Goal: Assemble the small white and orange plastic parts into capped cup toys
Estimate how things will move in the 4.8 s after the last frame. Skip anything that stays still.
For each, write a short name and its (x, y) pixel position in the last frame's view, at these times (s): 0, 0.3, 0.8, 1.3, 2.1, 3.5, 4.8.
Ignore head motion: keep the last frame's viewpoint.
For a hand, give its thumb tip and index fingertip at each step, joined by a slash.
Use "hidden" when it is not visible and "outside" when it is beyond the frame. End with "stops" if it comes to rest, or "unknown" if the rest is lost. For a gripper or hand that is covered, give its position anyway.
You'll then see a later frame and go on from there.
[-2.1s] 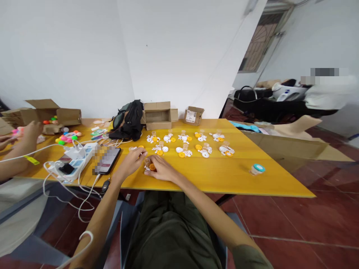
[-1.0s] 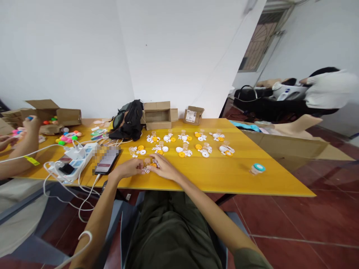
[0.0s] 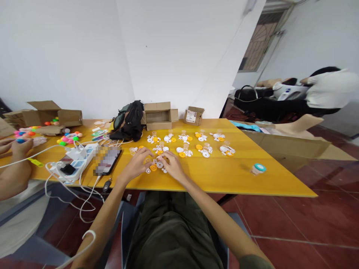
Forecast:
teal round lid: (260, 167) (260, 167) (260, 167) (260, 167) (260, 167) hidden (193, 168)
clear plastic cup: (256, 171) (256, 171) (256, 171) (256, 171) (256, 171) hidden (199, 169)
left hand: (152, 162)/(154, 160) (153, 166)/(155, 164) (154, 169)/(154, 172) (153, 173)/(154, 174) (152, 177)/(155, 156) (202, 184)/(206, 175) (199, 173)/(196, 169)
right hand: (158, 158)/(157, 162) (166, 160)/(164, 164) (164, 163)/(161, 164) (166, 164)/(159, 162) (147, 182)/(148, 155) unknown

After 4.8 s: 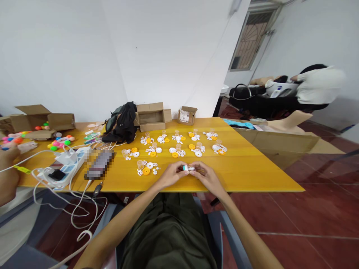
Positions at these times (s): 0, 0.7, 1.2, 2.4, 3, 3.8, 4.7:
clear plastic cup: (191, 169) (190, 170) (190, 171) (190, 169) (190, 169) (195, 165) (210, 162)
right hand: (189, 170)/(189, 169) (188, 170)/(188, 168) (187, 171)/(188, 169) (188, 171)/(186, 164) (187, 170)/(188, 166) (192, 167)/(191, 161) (192, 170)/(188, 169)

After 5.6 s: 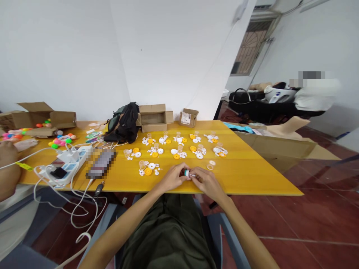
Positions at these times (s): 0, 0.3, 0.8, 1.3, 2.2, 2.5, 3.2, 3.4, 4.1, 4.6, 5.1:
teal round lid: (186, 173) (185, 172) (181, 169) (179, 169) hidden hidden hidden hidden hidden hidden hidden
white round insert disc: hidden (187, 172) (183, 169) stops
left hand: (189, 179)/(190, 174) (189, 178)/(190, 173) (183, 174)/(186, 167) (183, 174)/(184, 168) (190, 169)/(189, 170) (191, 171)/(190, 171) (192, 169)/(192, 170) (192, 169)/(192, 170) (190, 167)/(192, 167) (193, 168)/(195, 168) (194, 169)/(196, 167)
right hand: (191, 175)/(188, 180) (191, 176)/(189, 178) (191, 170)/(191, 169) (189, 169)/(187, 167) (190, 169)/(190, 173) (191, 168)/(190, 174) (192, 166)/(193, 175) (192, 165)/(194, 176) (192, 166)/(192, 175) (193, 167)/(194, 178) (194, 167)/(194, 178)

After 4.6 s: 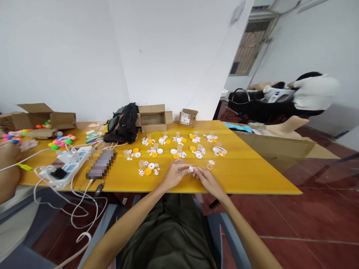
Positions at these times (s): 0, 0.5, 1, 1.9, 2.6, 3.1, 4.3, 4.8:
small white perforated disc: (191, 170) (192, 169) (193, 168) (198, 163) (193, 165) (192, 167) (198, 164) hidden
right hand: (193, 167)/(194, 178) (194, 167)/(194, 178) (194, 166)/(194, 178) (201, 162)/(197, 170) (194, 166)/(191, 169) (194, 165)/(195, 176) (199, 163)/(196, 169) (198, 168)/(194, 169)

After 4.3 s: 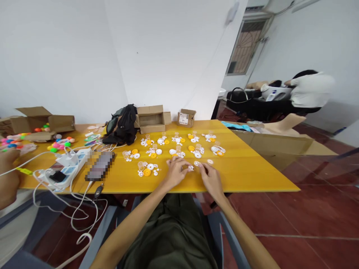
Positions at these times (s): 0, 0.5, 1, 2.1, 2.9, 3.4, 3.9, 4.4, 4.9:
white round insert disc: hidden hidden (182, 169) (180, 168) (191, 171) (190, 173) (192, 173) hidden hidden
left hand: (189, 169)/(192, 168) (191, 172)/(193, 169) (187, 174)/(189, 164) (177, 174)/(183, 165) (180, 174)/(182, 164) (180, 174)/(182, 165) stops
right hand: (198, 163)/(195, 169) (197, 168)/(193, 169) (189, 170)/(183, 162) (179, 169)/(176, 167) (190, 171)/(187, 171) (190, 173)/(186, 173) (192, 174)/(187, 173) (184, 169)/(178, 171) (185, 168)/(181, 171)

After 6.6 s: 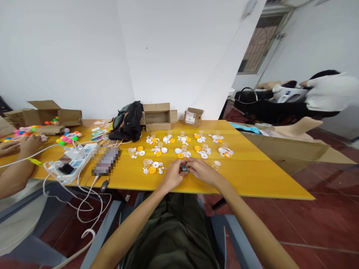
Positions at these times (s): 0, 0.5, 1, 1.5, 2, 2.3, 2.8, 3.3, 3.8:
left hand: (184, 173)/(187, 167) (185, 172)/(187, 167) (185, 172)/(187, 167) (185, 172)/(187, 167) (184, 172)/(186, 168) (184, 172)/(187, 167) (185, 172)/(187, 167) (186, 171)/(189, 162) (185, 170)/(188, 159)
right hand: (188, 168)/(184, 172) (188, 167)/(185, 172) (188, 167)/(185, 171) (188, 167)/(185, 170) (189, 166)/(185, 169) (194, 165)/(191, 168) (188, 167)/(184, 169) (187, 167)/(184, 172) (186, 165)/(182, 168)

